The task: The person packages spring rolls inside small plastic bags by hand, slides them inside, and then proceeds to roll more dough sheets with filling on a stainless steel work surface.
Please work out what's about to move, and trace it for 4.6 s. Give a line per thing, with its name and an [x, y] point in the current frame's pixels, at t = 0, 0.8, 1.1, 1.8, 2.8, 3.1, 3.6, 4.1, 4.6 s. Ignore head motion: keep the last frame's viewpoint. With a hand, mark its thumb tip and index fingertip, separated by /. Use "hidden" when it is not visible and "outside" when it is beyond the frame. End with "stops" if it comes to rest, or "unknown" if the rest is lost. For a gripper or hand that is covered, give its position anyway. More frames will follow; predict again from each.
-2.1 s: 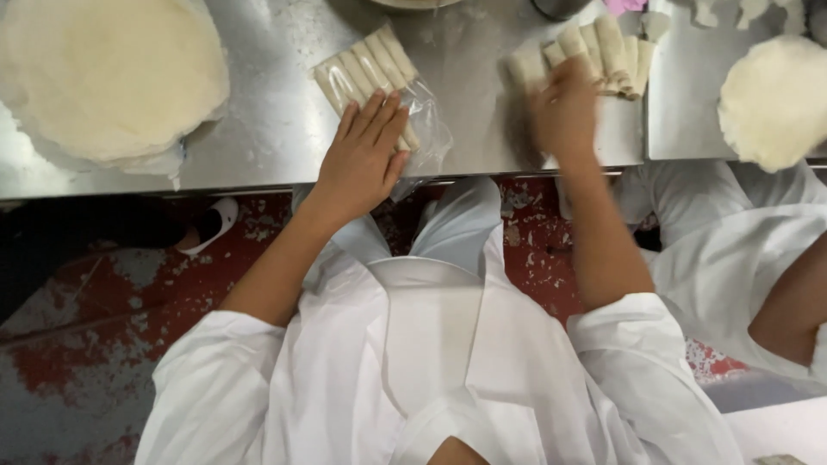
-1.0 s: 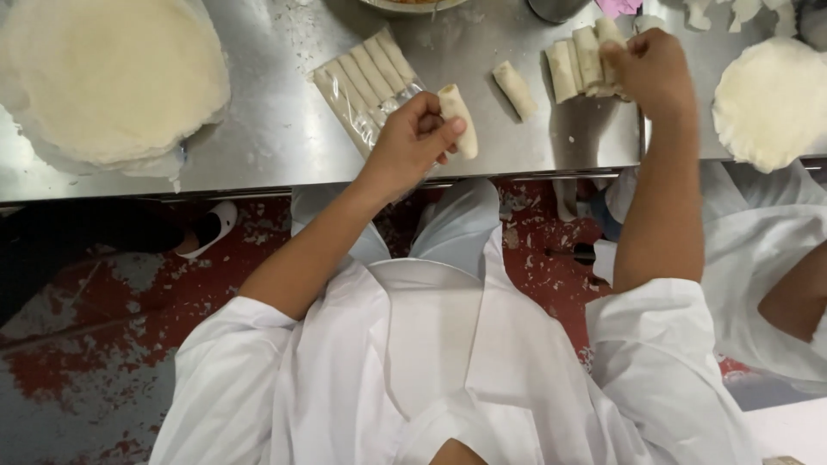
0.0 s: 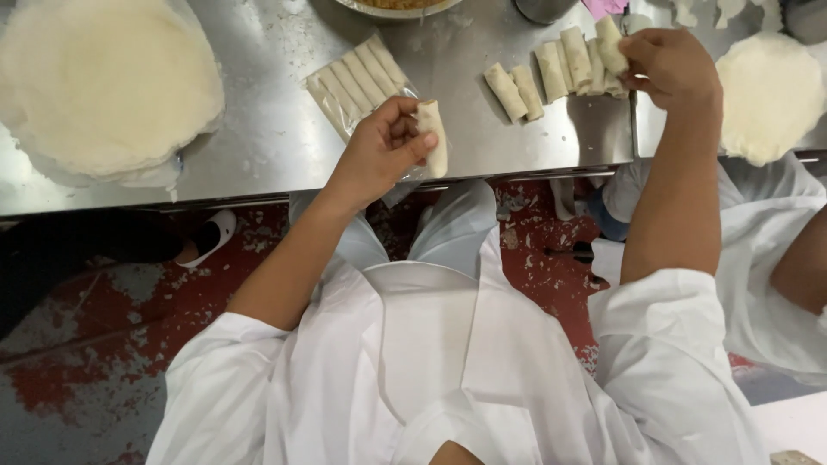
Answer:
spring roll: [433, 137] [451, 140] [451, 143] [443, 139] [459, 139] [451, 142] [456, 144] [478, 198] hidden
spring roll: [610, 45] [625, 23] [535, 78] stops
spring roll: hidden hidden hidden [612, 28] [510, 105] [477, 130] [473, 134] [483, 184] hidden
left hand: [435, 137]/[434, 115] [452, 142]/[455, 100] [454, 146]/[457, 107] [444, 142]/[448, 105] [462, 138]/[456, 95] [458, 144]/[452, 98] [466, 141]/[457, 90] [427, 194]/[422, 146] [442, 132]/[440, 142]
right hand: [621, 42]/[624, 60] [630, 16]/[629, 39] [603, 35]/[589, 40] [611, 33]/[616, 23] [538, 98]/[534, 104] [488, 137]/[490, 127] [486, 145]/[484, 117] [475, 210]/[493, 177] [432, 160]/[445, 161]

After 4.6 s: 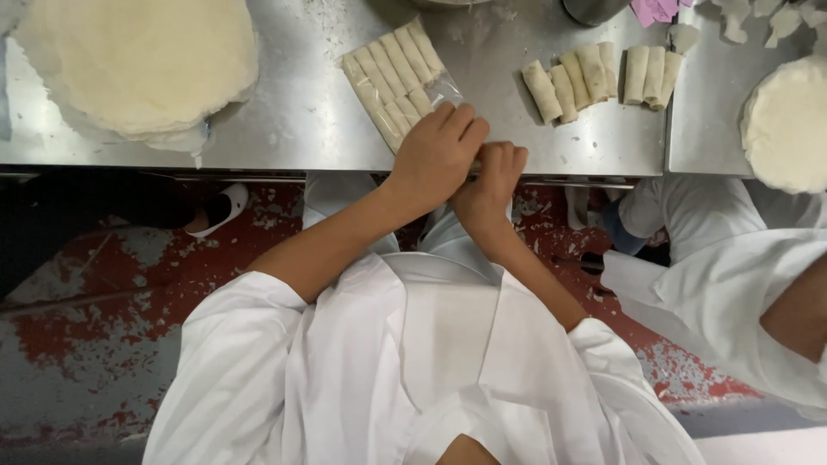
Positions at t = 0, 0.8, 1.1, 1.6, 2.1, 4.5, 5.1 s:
small pink paper label: hidden hidden hidden [652, 8] [507, 143] hidden hidden
left hand: [476, 126]/[472, 136] [435, 158]/[457, 117] [433, 161]/[461, 121] [430, 169]/[460, 123] [511, 135]/[503, 136] outside [102, 111]/[109, 106]
right hand: [459, 154]/[473, 156] [513, 159]/[510, 136] [701, 54]/[686, 49] [665, 17]/[655, 30] [517, 162]/[508, 168] [537, 128]/[521, 122] [542, 125]/[528, 119]

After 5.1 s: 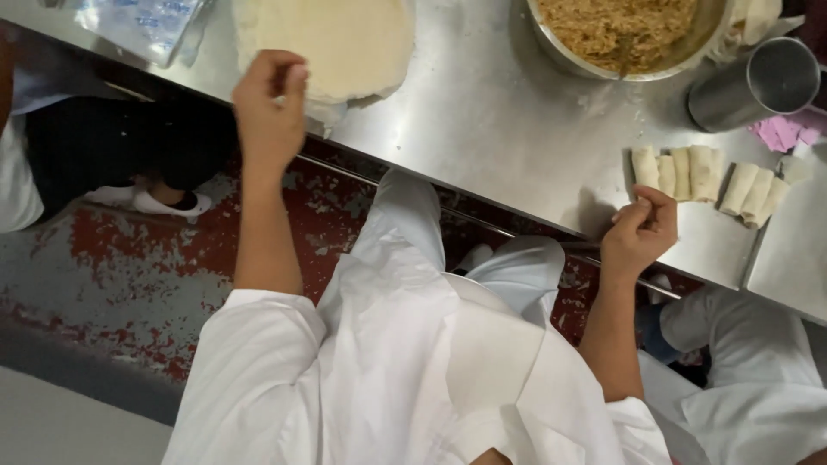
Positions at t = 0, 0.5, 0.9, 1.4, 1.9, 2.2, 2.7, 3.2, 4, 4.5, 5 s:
spring roll wrapper sheet: hidden [325, 33] [481, 197] [576, 133] [534, 157] [522, 163] [530, 161] [536, 163] [533, 160] [532, 160] [545, 141]
metal fork: [624, 58] [624, 58] [624, 58] [624, 58] [624, 58] [624, 58] hidden hidden [603, 195] [588, 179] [601, 71]
left hand: [302, 67]/[305, 65] [340, 33]/[348, 51] [550, 183]/[550, 146] [550, 167]/[559, 160] [552, 204]/[548, 178] [532, 203]/[515, 140] [530, 214]/[511, 141] [512, 231]/[518, 148] [508, 199]/[497, 207] [504, 195]/[499, 205] [534, 153]/[532, 149]
right hand: [647, 202]/[635, 193] [643, 204]/[629, 193] [538, 205]/[573, 144] [684, 126]/[687, 103] [712, 104]/[718, 87] [537, 149]/[548, 116] [631, 69]/[644, 81] [708, 66]/[685, 79] [653, 187]/[631, 189] [635, 182]/[614, 179] [558, 160]/[554, 153]

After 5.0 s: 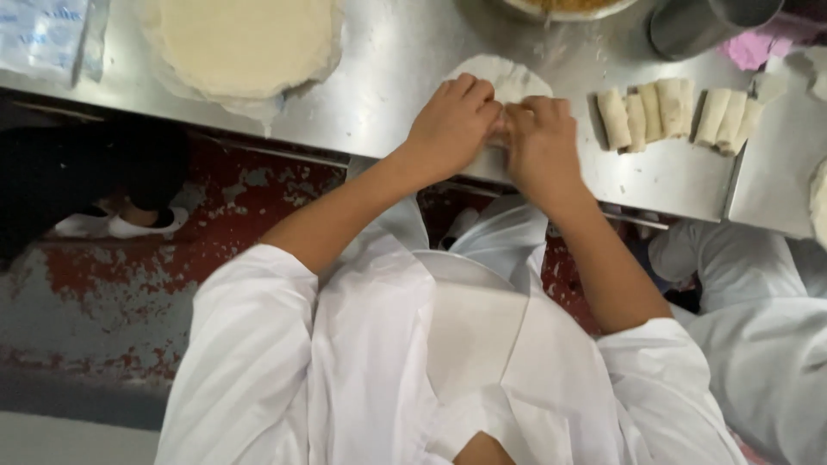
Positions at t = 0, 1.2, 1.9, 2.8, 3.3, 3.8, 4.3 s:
spring roll wrapper sheet: [500, 103] [492, 112] [490, 109] [496, 93] [497, 77] [502, 87] [488, 162]
left hand: [490, 118]/[487, 113] [433, 136]/[446, 129] [480, 146]/[492, 124] [484, 86]/[487, 91] [484, 61]/[480, 67] [480, 84]/[485, 83] [481, 167]/[472, 152]
right hand: [516, 122]/[512, 115] [534, 153]/[533, 146] [496, 151]/[500, 140] [517, 95]/[521, 99] [516, 65]/[526, 72] [512, 90]/[510, 81] [508, 165]/[511, 162]

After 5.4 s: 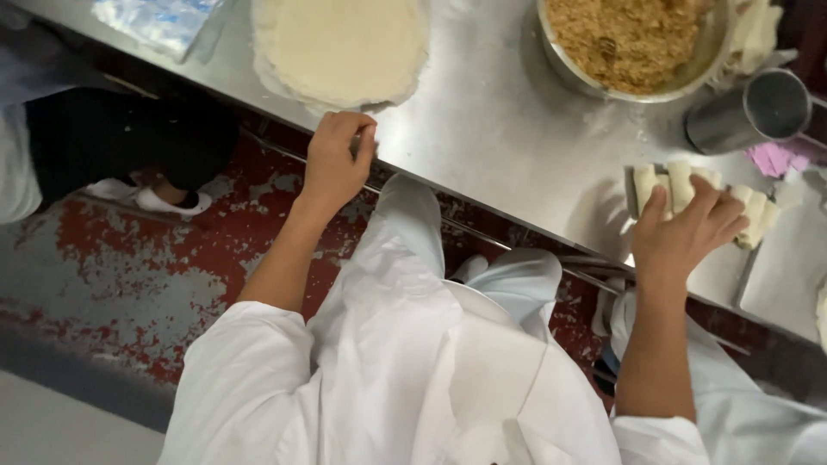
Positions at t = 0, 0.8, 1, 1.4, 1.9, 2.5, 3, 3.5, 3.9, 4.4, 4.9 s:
empty clear plastic bag: hidden hidden hidden [425, 294] [500, 179] [499, 142] [501, 177] [519, 186] [524, 166] [561, 194] [584, 213]
left hand: [371, 129]/[376, 128] [135, 11]/outside unknown
right hand: [662, 186]/[689, 181] [607, 189]/[598, 182] [609, 190]/[603, 184] [491, 241]/[501, 192] [528, 203]/[523, 203] [518, 201]/[520, 227] [527, 232]/[534, 202] [525, 236]/[532, 221] [581, 210]/[547, 186] [574, 204]/[576, 170] [624, 190]/[601, 150]

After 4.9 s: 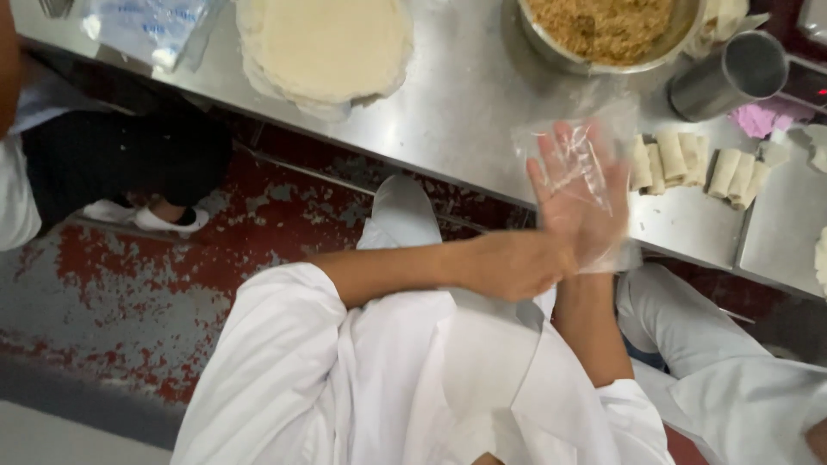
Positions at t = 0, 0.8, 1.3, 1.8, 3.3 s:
empty clear plastic bag: [579, 181] [559, 117] [604, 80] stops
small bunch of spring rolls: [733, 174] [733, 174] [736, 172] [665, 165] [600, 172]
left hand: [563, 278]/[566, 265] [492, 104]/[485, 105] [528, 109]/[533, 77] [619, 185]/[636, 147] [614, 177]/[615, 141]
right hand: [616, 165]/[590, 129] [671, 226]/[649, 215] [709, 180]/[748, 183] [653, 176]/[697, 179] [570, 206]/[606, 182]

